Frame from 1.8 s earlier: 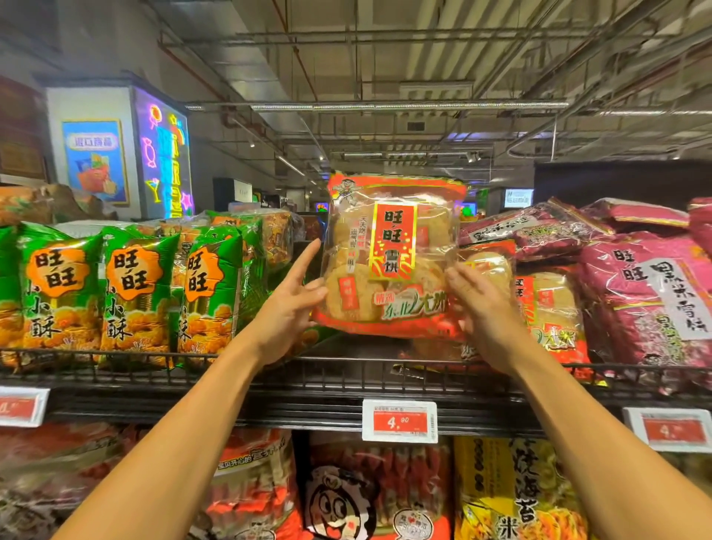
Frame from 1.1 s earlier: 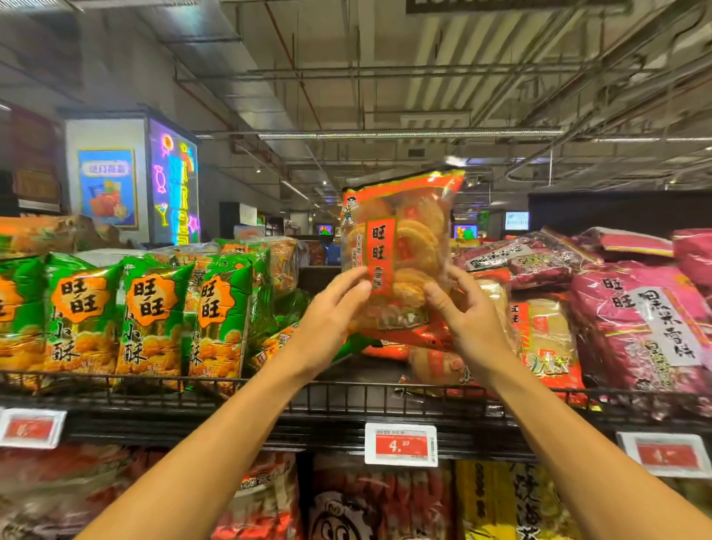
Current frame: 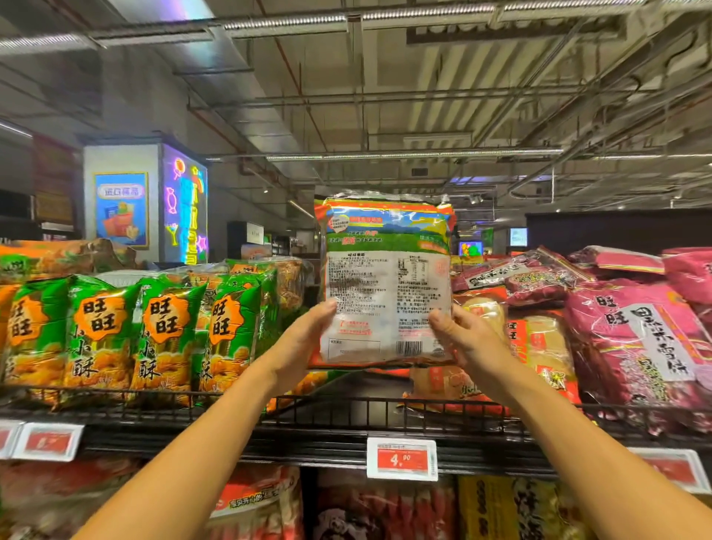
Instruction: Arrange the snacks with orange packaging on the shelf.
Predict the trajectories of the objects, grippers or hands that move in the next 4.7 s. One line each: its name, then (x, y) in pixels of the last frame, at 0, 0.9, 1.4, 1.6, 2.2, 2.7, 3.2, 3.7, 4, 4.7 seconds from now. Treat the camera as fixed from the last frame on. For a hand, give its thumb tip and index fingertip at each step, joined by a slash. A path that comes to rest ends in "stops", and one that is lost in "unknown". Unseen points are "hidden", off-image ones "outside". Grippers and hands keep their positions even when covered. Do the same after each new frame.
orange rice cracker bag: (385, 281) (377, 317) (373, 327) (374, 317) (378, 300) (376, 313) (377, 335) (376, 307) (375, 305) (378, 283)
left hand: (339, 301)/(360, 300) (324, 315)/(347, 321) (322, 314)/(347, 329) (328, 324)/(347, 328) (344, 347)/(343, 323) (349, 363)/(343, 326) (348, 365)/(350, 335) (345, 353)/(349, 341) (347, 353)/(345, 330) (376, 326)/(361, 310)
right hand: (430, 317)/(418, 308) (430, 319)/(409, 329) (428, 318)/(408, 342) (427, 327)/(409, 338) (415, 337)/(407, 327) (410, 354)/(407, 335) (408, 366)/(408, 346) (419, 338)/(408, 330) (418, 339)/(412, 324) (387, 315)/(394, 287)

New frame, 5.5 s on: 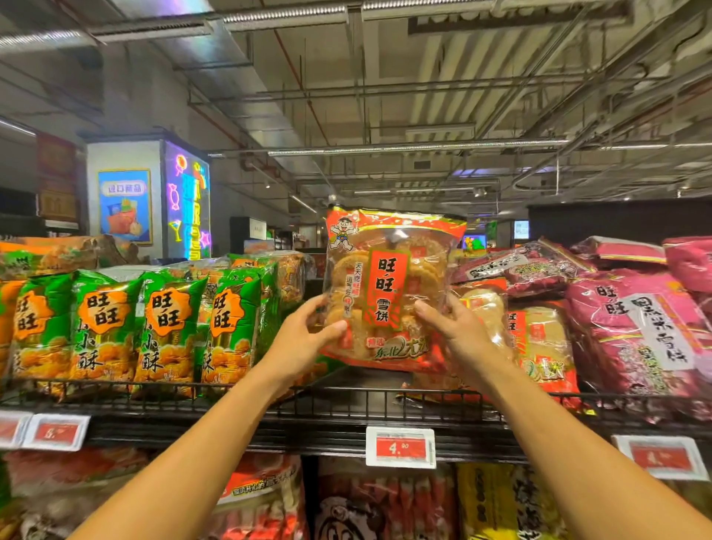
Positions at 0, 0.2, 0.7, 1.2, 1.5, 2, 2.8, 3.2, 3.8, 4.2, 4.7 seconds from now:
orange rice cracker bag: (388, 289) (384, 313) (372, 336) (369, 343) stops
orange rice cracker bag: (484, 323) (484, 323) (484, 323) (484, 323) (484, 323) (484, 323) (514, 294) (519, 286) (498, 298) (500, 299) (509, 330)
left hand: (347, 326)/(333, 298) (348, 346)/(338, 323) (344, 369)/(329, 330) (344, 363)/(316, 314) (338, 347)/(318, 313) (403, 339)/(408, 314) (458, 322)/(451, 307) (490, 342)/(453, 303) (477, 338)/(442, 296) (465, 335)/(447, 308) (470, 348)/(471, 317)
right hand: (413, 310)/(414, 295) (409, 322)/(416, 308) (404, 347)/(417, 332) (411, 339)/(428, 318) (446, 344)/(453, 322) (493, 341)/(511, 329) (537, 307)/(556, 287) (550, 320)/(560, 284) (533, 334)/(529, 324) (538, 344)/(528, 314) (538, 360)/(540, 353)

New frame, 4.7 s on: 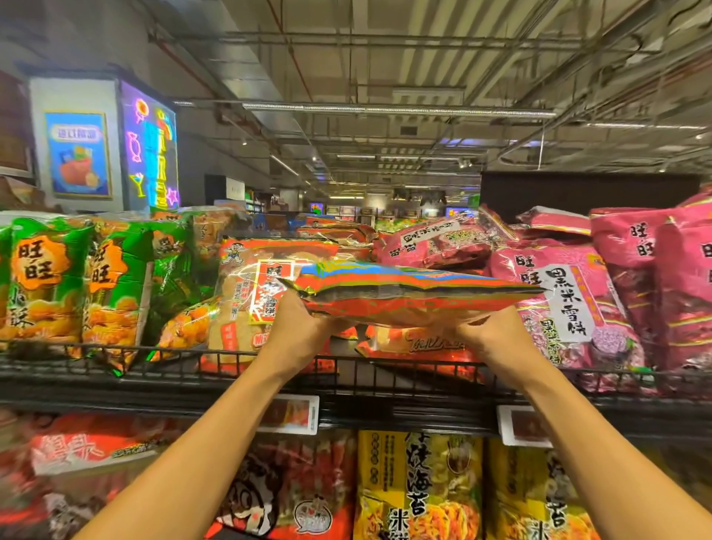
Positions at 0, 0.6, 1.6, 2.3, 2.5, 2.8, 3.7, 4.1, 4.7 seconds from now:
orange rice cracker bag: (406, 295) (400, 281) (401, 256) (423, 241) (429, 239) (425, 241) (388, 238) (369, 240) (392, 282)
left hand: (363, 312)/(361, 279) (359, 319)/(347, 280) (356, 297)/(345, 258) (456, 275)/(414, 214) (468, 280)/(426, 210) (456, 276)/(416, 212) (349, 279)/(362, 272) (360, 289)/(377, 278) (329, 270)/(337, 263)
right hand: (435, 327)/(446, 320) (432, 325)/(436, 294) (443, 277)/(430, 280) (454, 279)/(440, 270) (456, 280)/(442, 270) (458, 280)/(444, 270) (440, 262)/(430, 231) (409, 261)/(402, 228) (445, 271)/(433, 267)

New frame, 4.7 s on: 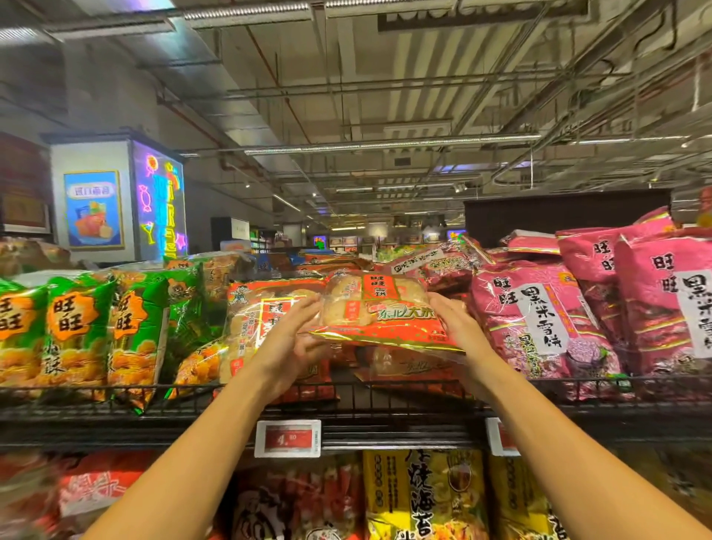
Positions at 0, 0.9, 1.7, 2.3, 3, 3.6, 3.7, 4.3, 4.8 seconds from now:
orange rice cracker bag: (380, 312) (386, 297) (379, 288) (373, 334) (377, 322) (392, 332) (394, 310) (376, 290) (381, 300)
left hand: (323, 305)/(330, 298) (318, 308)/(332, 304) (346, 310)/(331, 279) (327, 316)/(334, 298) (332, 319)/(323, 275) (340, 330)/(345, 271) (358, 333)/(354, 276) (349, 273)/(336, 275) (360, 318)/(336, 287)
right hand: (426, 298)/(415, 296) (448, 293)/(421, 291) (410, 314)/(417, 292) (425, 306)/(427, 268) (417, 307)/(410, 291) (436, 285)/(424, 281) (444, 279)/(417, 287) (416, 309)/(415, 322) (421, 311)/(420, 332)

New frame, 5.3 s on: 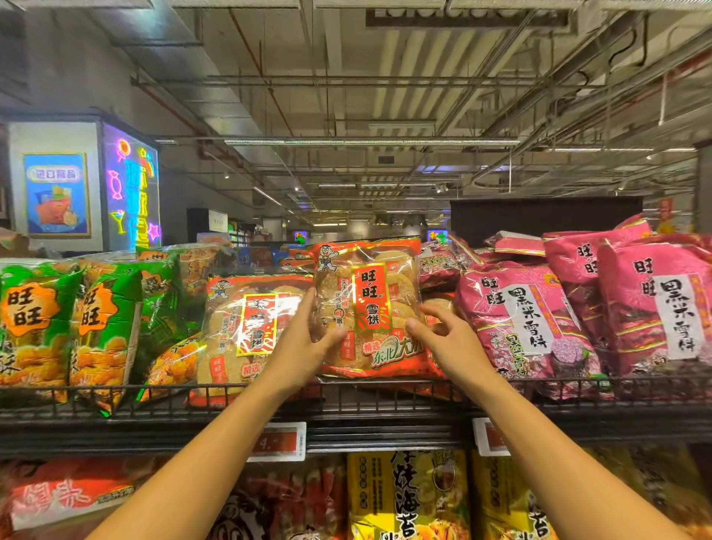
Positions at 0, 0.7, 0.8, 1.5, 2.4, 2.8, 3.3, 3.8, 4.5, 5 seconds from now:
orange rice cracker bag: (369, 310) (368, 325) stops
pink black-rice cracker bag: (663, 312) (663, 312) (663, 312) (663, 312) (652, 315) (665, 292) (646, 269) (625, 275) (629, 284) (649, 273)
left hand: (350, 328)/(327, 283) (344, 343)/(336, 306) (346, 341)/(335, 304) (458, 327)/(448, 280) (645, 336)/(617, 303) (653, 318)/(638, 279) (619, 271)/(577, 252) (628, 292)/(557, 265) (632, 301)/(580, 266) (649, 314)/(601, 280)
right hand: (409, 320)/(416, 305) (408, 332)/(420, 313) (415, 330)/(427, 304) (669, 315)/(688, 265) (708, 328)/(701, 293) outside outside/(699, 263) (698, 294)/(669, 274) (693, 306)/(662, 285) outside/(704, 276)

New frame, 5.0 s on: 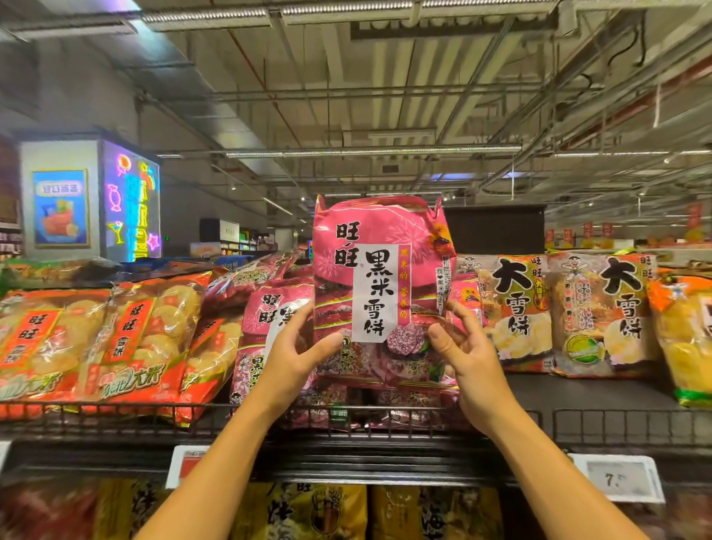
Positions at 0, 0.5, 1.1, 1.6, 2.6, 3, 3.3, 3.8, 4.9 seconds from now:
pink black-rice cracker bag: (380, 292) (378, 295) (377, 307) (384, 303) (366, 269) (339, 270) (328, 282) (363, 293) (385, 288)
left hand: (346, 338)/(326, 299) (343, 337)/(334, 300) (339, 333)/(334, 310) (327, 324)/(336, 305) (362, 268)/(376, 257) (305, 258)/(342, 262) (261, 267)/(316, 260) (299, 273)/(342, 292) (336, 344)/(329, 299)
right hand: (427, 327)/(441, 295) (429, 330)/(429, 310) (432, 328)/(420, 323) (443, 314)/(424, 306) (433, 288)/(395, 271) (402, 323)/(397, 280) (409, 314)/(393, 303) (414, 326)/(409, 319) (427, 339)/(427, 308)

